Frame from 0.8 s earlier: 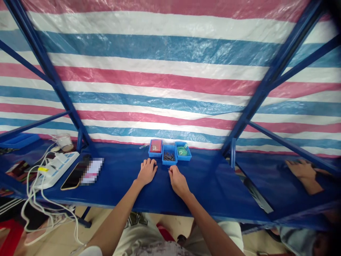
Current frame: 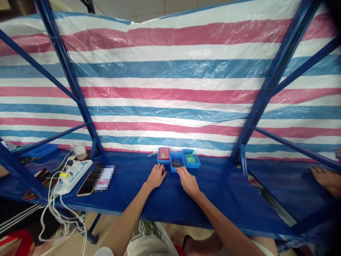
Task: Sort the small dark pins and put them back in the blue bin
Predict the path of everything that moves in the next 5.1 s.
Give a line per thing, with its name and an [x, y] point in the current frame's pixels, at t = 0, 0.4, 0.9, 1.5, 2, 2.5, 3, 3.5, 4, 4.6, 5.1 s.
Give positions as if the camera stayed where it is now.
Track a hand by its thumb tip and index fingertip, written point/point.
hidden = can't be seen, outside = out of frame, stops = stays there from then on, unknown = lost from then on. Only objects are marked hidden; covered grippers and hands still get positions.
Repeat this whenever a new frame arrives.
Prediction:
right hand: [180, 173]/[176, 170] [183, 171]/[178, 166] [180, 170]/[178, 173] [183, 166]/[180, 167] [182, 167]/[180, 170] [181, 167]/[180, 170] [182, 166]/[180, 168] [180, 169]/[180, 172] [182, 166]/[181, 168] stops

